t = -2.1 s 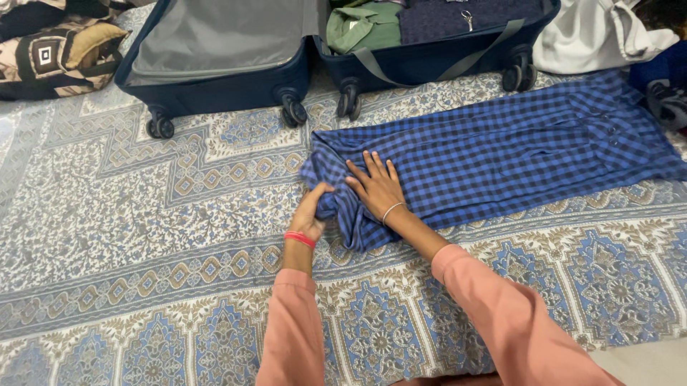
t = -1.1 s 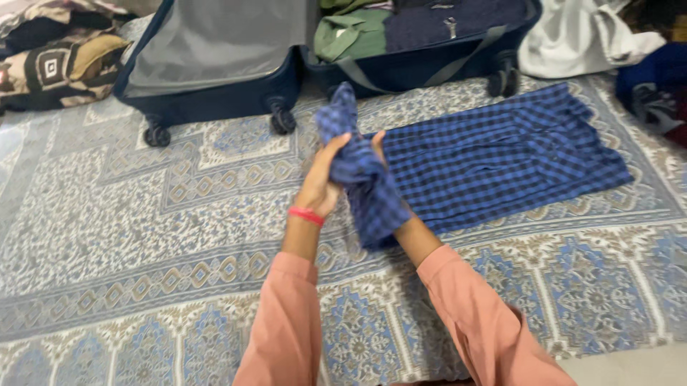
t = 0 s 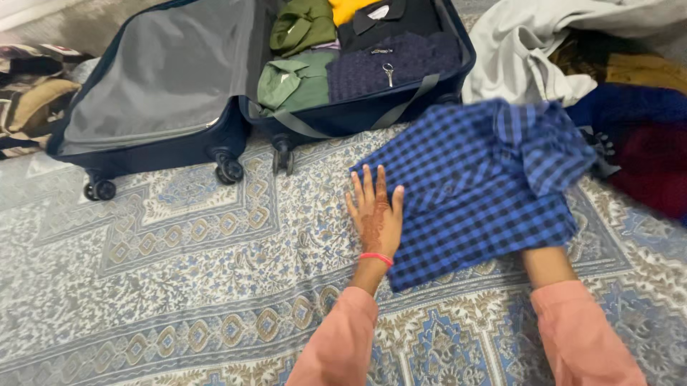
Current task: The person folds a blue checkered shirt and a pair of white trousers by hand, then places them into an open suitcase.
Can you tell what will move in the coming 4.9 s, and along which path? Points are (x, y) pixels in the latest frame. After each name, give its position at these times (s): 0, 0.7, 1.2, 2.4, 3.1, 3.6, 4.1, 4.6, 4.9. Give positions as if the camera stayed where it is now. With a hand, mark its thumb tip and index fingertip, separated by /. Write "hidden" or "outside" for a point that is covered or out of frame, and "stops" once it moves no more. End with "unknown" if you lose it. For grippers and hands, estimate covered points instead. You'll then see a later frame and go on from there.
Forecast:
blue checkered shirt: (472, 188) (468, 192) (462, 198) (456, 195) (452, 200) (471, 196) (474, 193) (446, 186) (414, 160)
left hand: (400, 190)/(379, 167) (404, 200)/(382, 178) (385, 159)/(369, 138) (430, 198)/(417, 167) (446, 250)/(448, 243) (455, 204)/(449, 198) (443, 136)/(431, 130) (423, 114)/(419, 121) (326, 122)/(333, 121)
right hand: (530, 152)/(506, 140) (589, 152)/(575, 148) (467, 130)/(463, 103) (462, 173)/(470, 142) (466, 249)/(467, 269) (484, 237)/(472, 226) (487, 230)/(473, 219) (504, 218)/(488, 207) (488, 106)/(482, 104)

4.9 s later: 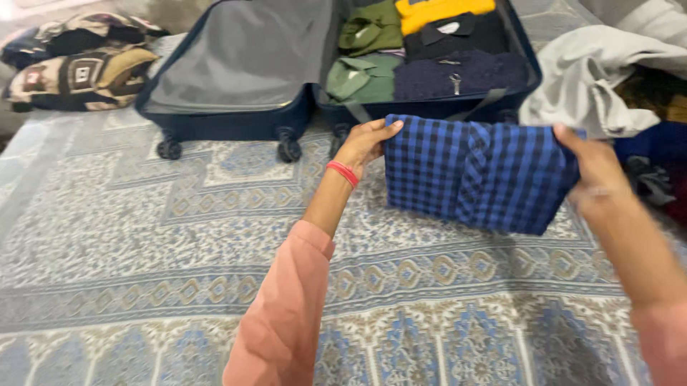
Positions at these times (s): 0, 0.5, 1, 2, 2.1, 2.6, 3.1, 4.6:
blue checkered shirt: (476, 172) (432, 195) (428, 209) (429, 210) (432, 200) (425, 201) (427, 205) (382, 40)
left hand: (398, 126)/(402, 126) (370, 210)/(354, 217) (369, 219)/(359, 220) (372, 192)/(357, 187) (370, 188)/(365, 181) (360, 182)/(353, 190) (366, 184)/(365, 193) (345, 46)/(326, 22)
right hand: (558, 130)/(550, 129) (494, 208)/(495, 209) (486, 206)/(495, 211) (479, 204)/(485, 199) (488, 193)/(492, 186) (485, 177)/(487, 179) (491, 183)/(489, 180) (419, 34)/(423, 30)

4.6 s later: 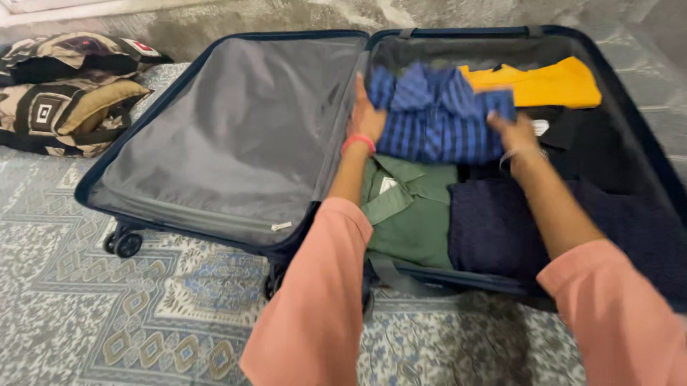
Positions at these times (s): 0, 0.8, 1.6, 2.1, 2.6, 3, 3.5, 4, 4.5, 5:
white trousers: outside outside outside outside outside outside outside outside (674, 331) (495, 331)
left hand: (380, 112)/(356, 76) (420, 111)/(399, 86) (457, 199)/(452, 158) (487, 379)/(481, 324) outside outside outside outside outside/(468, 350) (333, 379)/(343, 346)
right hand: (494, 111)/(499, 104) (468, 120)/(493, 100) (463, 171)/(491, 146) (497, 358)/(523, 309) outside outside outside outside outside outside

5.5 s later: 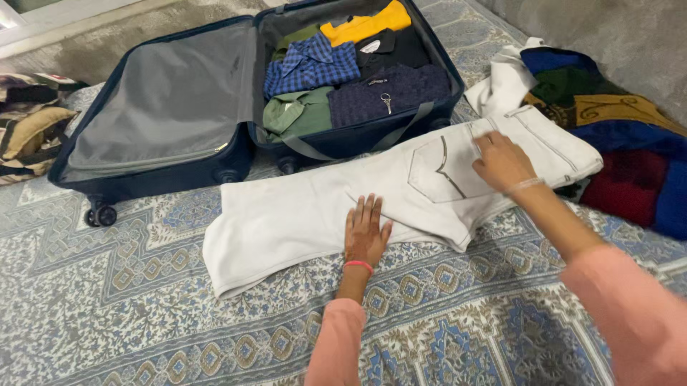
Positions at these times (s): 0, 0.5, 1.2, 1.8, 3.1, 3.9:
white trousers: (397, 193) (402, 206) (396, 213) (402, 183) (420, 204) (411, 208)
left hand: (391, 220)/(380, 196) (390, 223)/(381, 200) (320, 199)/(315, 184) (255, 171)/(259, 152) (294, 272)/(301, 262) (337, 256)/(341, 254)
right hand: (479, 165)/(477, 143) (478, 167)/(468, 147) (503, 191)/(509, 190) (514, 153)/(511, 138) (567, 231)/(554, 225) (545, 233)/(546, 230)

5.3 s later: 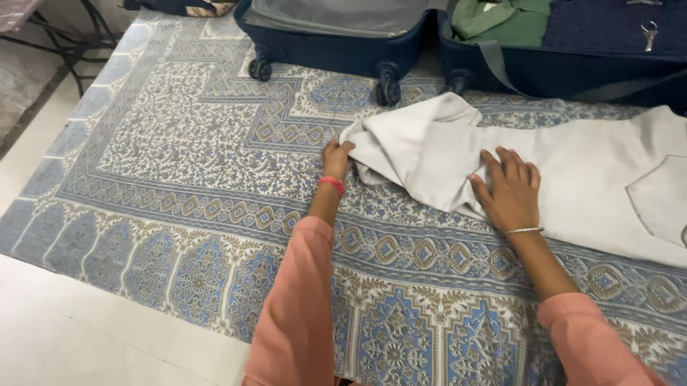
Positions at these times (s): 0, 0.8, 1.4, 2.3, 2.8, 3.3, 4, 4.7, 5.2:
white trousers: (558, 182) (551, 169) (522, 169) (525, 166) (511, 163) (486, 162) (469, 161) (453, 159) (462, 159)
left hand: (354, 140)/(353, 141) (348, 132)/(336, 130) (294, 143)/(290, 142) (428, 134)/(412, 107) (313, 155)/(310, 151) (285, 146)/(297, 137) (284, 143)/(288, 137) (282, 151)/(261, 136) (285, 134)/(276, 130)
right hand: (470, 178)/(485, 152) (476, 176)/(488, 152) (472, 177)/(483, 153) (475, 176)/(486, 152) (475, 178)/(484, 151) (478, 177)/(487, 149) (404, 187)/(398, 168) (408, 187)/(406, 173) (406, 194)/(400, 162)

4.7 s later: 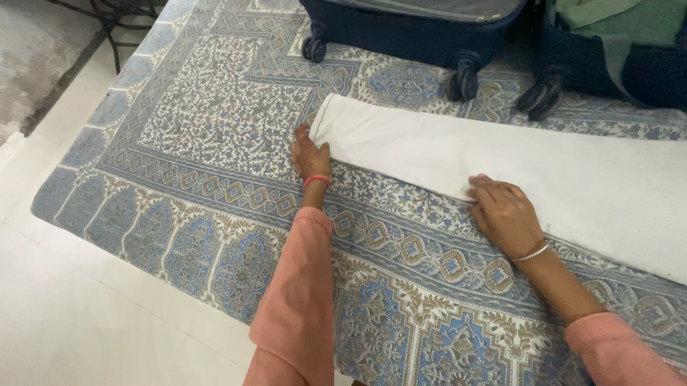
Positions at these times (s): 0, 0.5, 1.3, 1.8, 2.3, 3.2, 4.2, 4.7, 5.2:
white trousers: (531, 177) (543, 178) (656, 220) outside outside outside (668, 253) (664, 247) (669, 247)
left hand: (326, 145)/(305, 127) (332, 127)/(321, 122) (636, 203)/(656, 153) (670, 213)/(678, 178) (668, 233)/(663, 187) (570, 148)/(538, 140) (603, 160)/(595, 132) (643, 144)/(618, 130) (562, 196)/(566, 163)
right hand: (473, 205)/(471, 189) (469, 213)/(466, 176) outside/(679, 133) outside outside outside (685, 209)/outside (671, 207)/outside (662, 210)/outside

